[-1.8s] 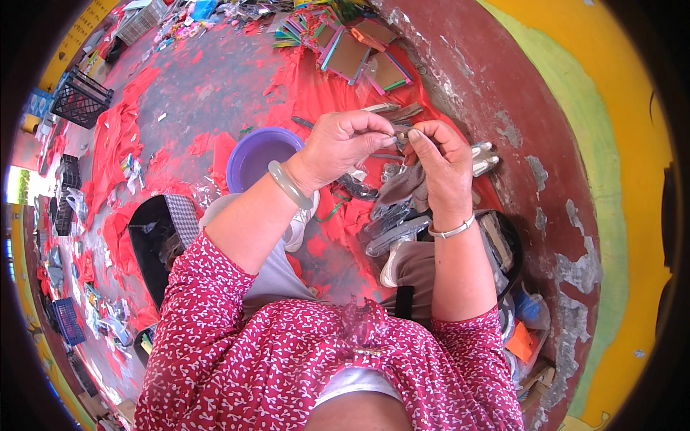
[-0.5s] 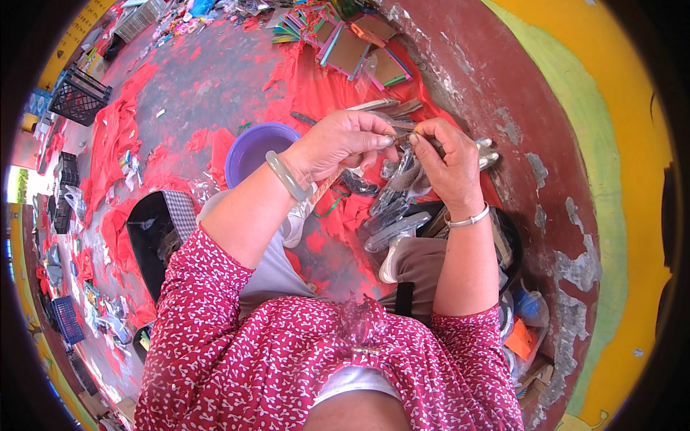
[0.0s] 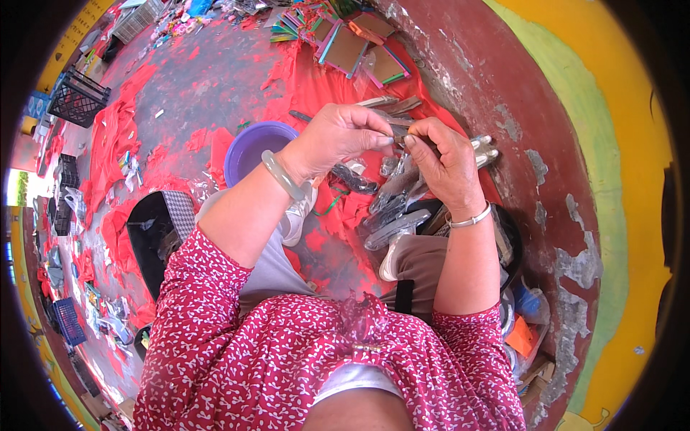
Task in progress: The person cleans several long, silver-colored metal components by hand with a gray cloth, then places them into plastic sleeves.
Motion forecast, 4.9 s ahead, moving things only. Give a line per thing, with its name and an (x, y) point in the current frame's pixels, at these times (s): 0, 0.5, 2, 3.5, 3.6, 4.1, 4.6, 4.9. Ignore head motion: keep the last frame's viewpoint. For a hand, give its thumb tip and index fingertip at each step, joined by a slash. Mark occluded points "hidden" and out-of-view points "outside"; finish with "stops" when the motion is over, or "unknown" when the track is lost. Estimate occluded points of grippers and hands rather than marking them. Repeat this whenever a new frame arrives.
thin tan patterned belt with buckle: (397, 137) (398, 138) (336, 173) (342, 176) (345, 176) (356, 187) (367, 150) (379, 145)
gray cloth: (403, 181) (393, 205) (404, 182) (399, 206) (400, 209) (404, 214) (400, 234) (386, 233)
left hand: (384, 139)/(392, 134) (383, 139)/(389, 131) (386, 135)/(394, 134) (386, 139)/(396, 129) (388, 136)/(398, 126) (397, 140)/(403, 136) (350, 92)/(358, 91) (350, 90)/(359, 88)
right hand: (408, 143)/(417, 138) (411, 135)/(405, 140) (415, 143)/(419, 136) (423, 139)/(419, 138) (426, 137)/(421, 141) (420, 147)/(414, 153) (371, 173)/(369, 184) (385, 163)/(380, 178)

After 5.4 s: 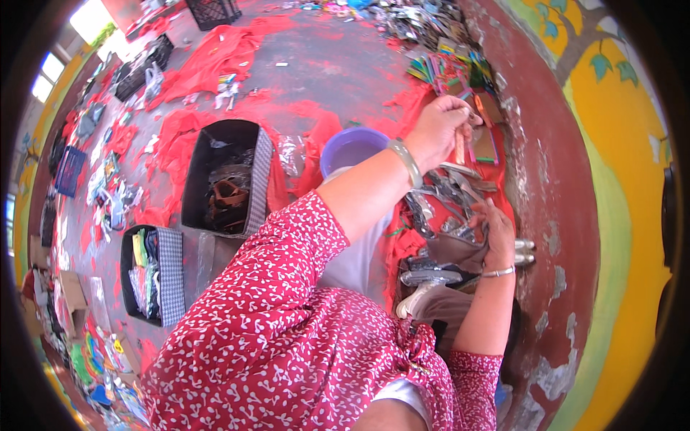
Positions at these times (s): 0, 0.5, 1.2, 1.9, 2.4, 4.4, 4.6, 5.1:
thin tan patterned belt with buckle: (460, 145) (287, 218) (231, 268) (202, 259) hidden hidden hidden hidden
gray cloth: (457, 250) (431, 283) (426, 255) (432, 266) (495, 264) (509, 242) (499, 280) (500, 240)
pink belt in clear plastic sleeve: hidden hidden hidden hidden hidden (498, 204) (543, 185) (542, 152)
left hand: (465, 111)/(468, 111) (294, 215)/(295, 214) (229, 261)/(229, 259) (178, 246)/(180, 245) (346, 107)/(352, 101) (479, 210)/(481, 212) (512, 199)/(514, 205) (508, 174)/(514, 177)
right hand: (489, 201)/(476, 208) (460, 240)/(451, 248) (447, 213)/(440, 218) (452, 233)/(446, 229) (543, 258)/(545, 243) (513, 261)/(514, 254) (523, 269)/(521, 265) (534, 237)/(534, 231)

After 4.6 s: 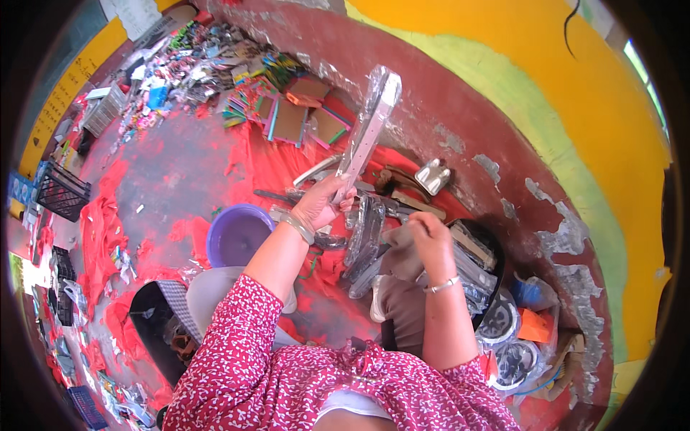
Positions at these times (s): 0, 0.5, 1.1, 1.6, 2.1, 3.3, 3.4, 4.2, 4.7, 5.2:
gray cloth: (403, 253) (365, 226) (348, 218) (357, 202) (319, 201) (413, 169) (389, 174) (383, 173) (405, 171) (371, 187)
pink belt in clear plastic sleeve: (367, 131) (296, 136) (301, 142) (317, 139) (350, 145) (370, 220) (351, 233) (356, 219) (327, 207) (338, 231)
left hand: (346, 179)/(358, 177) (282, 195)/(298, 184) (281, 182)/(301, 171) (295, 190)/(312, 176) (332, 204)/(337, 191) (353, 248)/(352, 238) (359, 239)/(363, 232) (355, 232)/(350, 228) (328, 217)/(335, 219) (353, 228)/(358, 228)
right hand: (419, 222)/(414, 219) (395, 190)/(390, 186) (365, 177)/(352, 163) (325, 188)/(316, 181) (327, 192)/(318, 186) (431, 155)/(425, 146) (411, 160)/(402, 150) (404, 157)/(396, 151) (403, 146)/(392, 136) (403, 165)/(371, 158)

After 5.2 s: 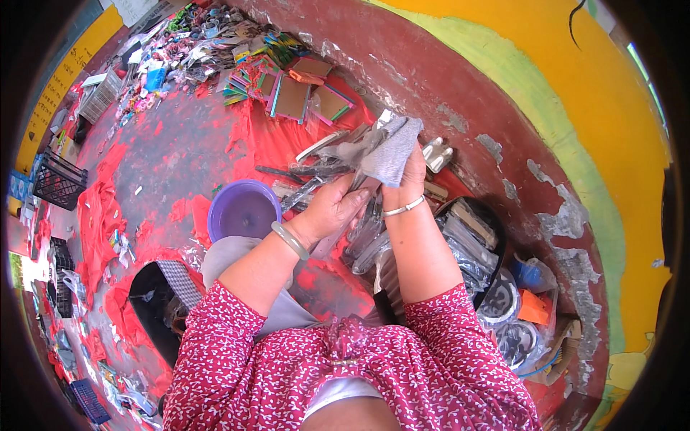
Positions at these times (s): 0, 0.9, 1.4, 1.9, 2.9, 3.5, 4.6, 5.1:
gray cloth: (386, 151) (386, 153) (398, 148) (365, 157) (373, 157) (372, 165) (360, 179) (356, 179)
pink belt in clear plastic sleeve: (351, 194) (346, 209) (335, 181) (337, 177) (326, 187) (342, 198) (336, 199) (323, 201)
left hand: (367, 191)/(371, 193) (353, 184)/(368, 194) (347, 185)/(345, 161) (338, 192)/(336, 171) (334, 196)/(333, 175) (345, 180)/(344, 161) (321, 145)/(324, 147) (313, 142)/(320, 141)
right hand: (418, 130)/(386, 123) (412, 124)/(388, 120) (376, 139)/(369, 117) (372, 152)/(367, 138) (410, 127)/(407, 119) (376, 142)/(369, 131) (365, 150)/(360, 137) (362, 148)/(355, 137)

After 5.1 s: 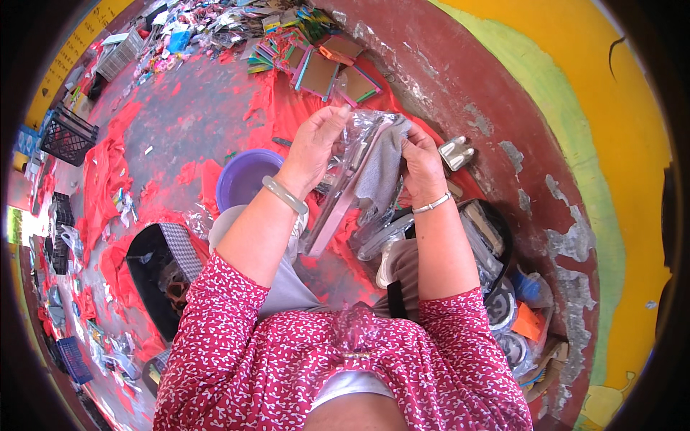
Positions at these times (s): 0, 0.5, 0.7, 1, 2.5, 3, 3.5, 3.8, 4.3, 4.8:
gray cloth: (384, 164) (418, 135) (378, 165) (371, 160) (393, 147) (404, 154) (434, 138) (402, 154) (410, 163) (423, 158)
pink belt in clear plastic sleeve: (347, 181) (362, 132) (356, 158) (355, 152) (373, 157) (380, 167) (357, 163) (366, 181) (357, 175) (364, 173)
left hand: (347, 119)/(353, 119) (367, 156)/(372, 144) (355, 171)/(364, 158) (357, 165)/(370, 153) (382, 165)/(388, 162) (378, 173)/(389, 164) (372, 145)/(377, 138) (386, 160)/(390, 150) (379, 158)/(380, 154) (387, 154)/(391, 150)
right hand: (395, 133)/(390, 121) (429, 133)/(416, 106) (380, 162)/(378, 139) (381, 141)/(380, 131) (406, 118)/(406, 114) (421, 122)/(415, 122) (462, 107)/(426, 95) (423, 119)/(411, 116) (424, 118)/(418, 122) (448, 119)/(435, 115)

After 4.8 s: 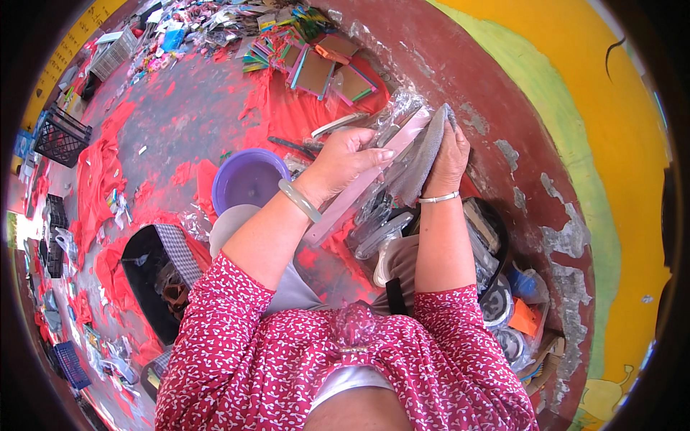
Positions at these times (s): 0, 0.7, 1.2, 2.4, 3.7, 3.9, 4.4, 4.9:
gray cloth: (425, 157) (421, 136) (395, 158) (386, 170) (358, 192) (355, 191) (363, 173) (373, 164)
pink belt in clear plastic sleeve: (367, 172) (360, 149) (367, 179) (373, 149) (303, 119) (293, 122) (310, 97) (308, 99)
left hand: (392, 153)/(395, 150) (370, 140)/(368, 123) (384, 166)/(386, 157) (376, 138)/(366, 116) (262, 79)/(275, 78) (233, 80)/(251, 75) (296, 90)/(313, 88) (317, 95)/(321, 95)
right hand: (449, 119)/(437, 115) (458, 119)/(435, 98) (414, 125)/(413, 109) (409, 115)/(393, 107) (341, 186)/(335, 182) (348, 190)/(341, 180) (366, 140)/(357, 146) (388, 124)/(372, 132)

